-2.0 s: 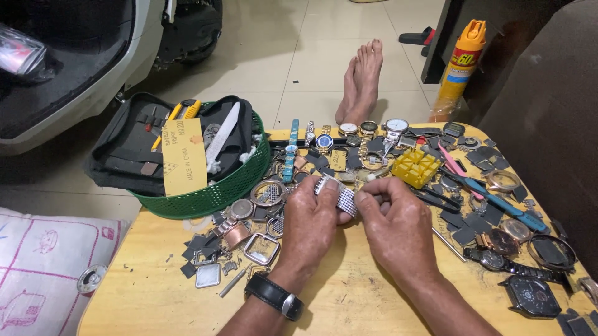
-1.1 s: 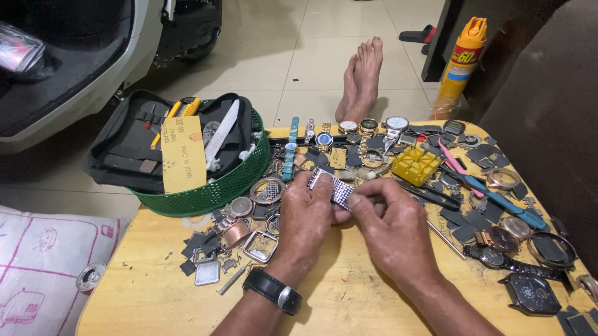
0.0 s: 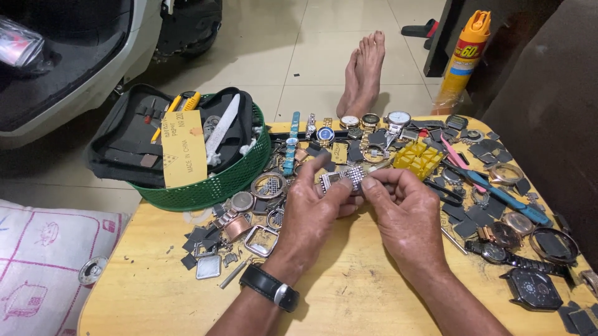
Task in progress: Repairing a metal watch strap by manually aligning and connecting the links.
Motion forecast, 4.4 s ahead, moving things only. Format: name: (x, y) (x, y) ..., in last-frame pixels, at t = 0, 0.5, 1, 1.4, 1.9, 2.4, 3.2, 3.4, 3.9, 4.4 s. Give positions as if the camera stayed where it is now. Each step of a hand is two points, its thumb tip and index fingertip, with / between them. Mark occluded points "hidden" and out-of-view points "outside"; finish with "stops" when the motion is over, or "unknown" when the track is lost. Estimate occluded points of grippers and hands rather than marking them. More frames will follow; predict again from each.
silver metal link watch strap: (343, 179) (347, 191) (348, 187) (347, 189) (341, 190) stops
left hand: (348, 185)/(326, 153) (343, 189)/(347, 176) (340, 187)/(347, 176) (343, 186)/(348, 176) (350, 194)/(353, 175) (346, 182)/(343, 172) (343, 182)/(342, 165) (344, 182)/(331, 162) (346, 181)/(343, 171) (344, 180)/(339, 173)
right hand: (366, 190)/(369, 179) (361, 193)/(365, 186) (363, 191)/(362, 188) (372, 182)/(373, 178) (360, 185)/(363, 182) (361, 196)/(359, 182) (352, 204)/(351, 196) (355, 200)/(358, 192) (355, 199)/(356, 195) (352, 205)/(354, 200)

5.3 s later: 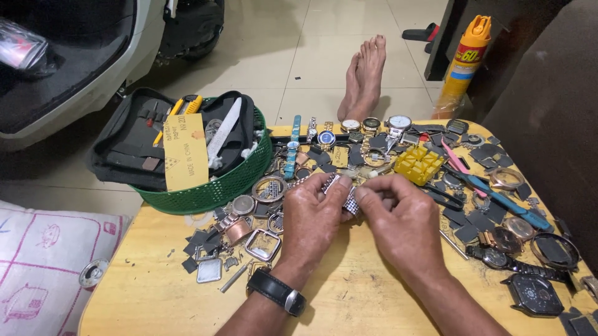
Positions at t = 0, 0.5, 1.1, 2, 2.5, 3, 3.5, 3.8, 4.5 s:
left hand: (347, 184)/(345, 180) (345, 183)/(339, 175) (347, 184)/(341, 185) (340, 185)/(345, 187) (338, 182)/(340, 186) (333, 179)/(336, 182) (343, 183)/(348, 189) (348, 183)/(352, 191) (344, 183)/(345, 188)
right hand: (361, 200)/(363, 195) (357, 207)/(358, 205) (359, 199)/(363, 193) (360, 200)/(364, 196) (352, 201)/(363, 186) (351, 210)/(360, 185) (358, 201)/(362, 189) (365, 197)/(366, 184) (359, 208)/(367, 183)

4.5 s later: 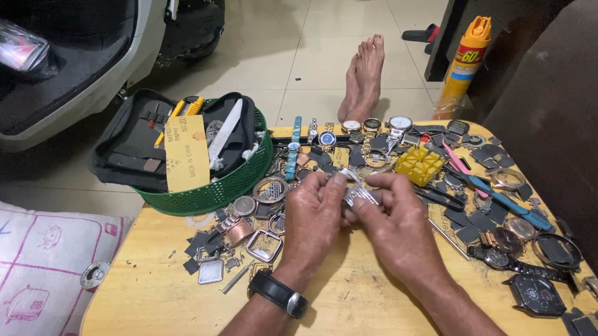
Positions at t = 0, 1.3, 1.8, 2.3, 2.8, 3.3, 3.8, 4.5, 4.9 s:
silver metal link watch strap: (354, 190) (339, 188) (343, 193) (344, 200) (343, 191) (349, 196) stops
left hand: (345, 183)/(346, 187) (338, 183)/(338, 179) (342, 191)/(333, 179) (344, 191)/(337, 180) (341, 187)/(326, 172) (342, 186)/(346, 192) (345, 186)/(347, 203) (346, 186)/(349, 211) (340, 183)/(350, 205)
right hand: (360, 208)/(368, 182) (369, 197)/(373, 179) (366, 202)/(370, 189) (364, 205)/(367, 190) (356, 215)/(359, 192) (371, 197)/(373, 187) (363, 206)/(369, 186) (359, 204)/(360, 187) (360, 204)/(362, 192)

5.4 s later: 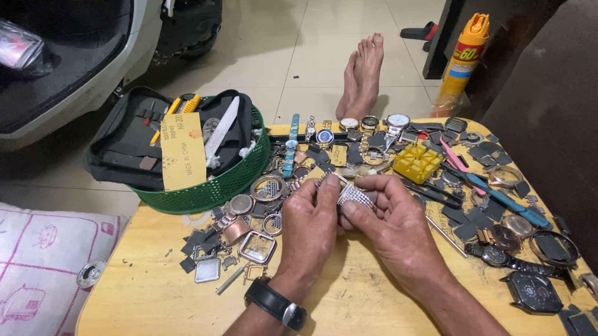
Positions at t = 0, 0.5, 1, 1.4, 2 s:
silver metal link watch strap: (348, 191) (346, 195) (362, 191) (365, 203) (360, 201)
left hand: (336, 182)/(339, 203) (337, 185)/(342, 203) (357, 189)/(356, 203) (358, 193)/(366, 198) (351, 187)/(348, 194)
right hand: (350, 212)/(358, 182) (356, 204)/(359, 189) (380, 209)/(388, 179) (383, 198)/(380, 192) (373, 195)/(372, 185)

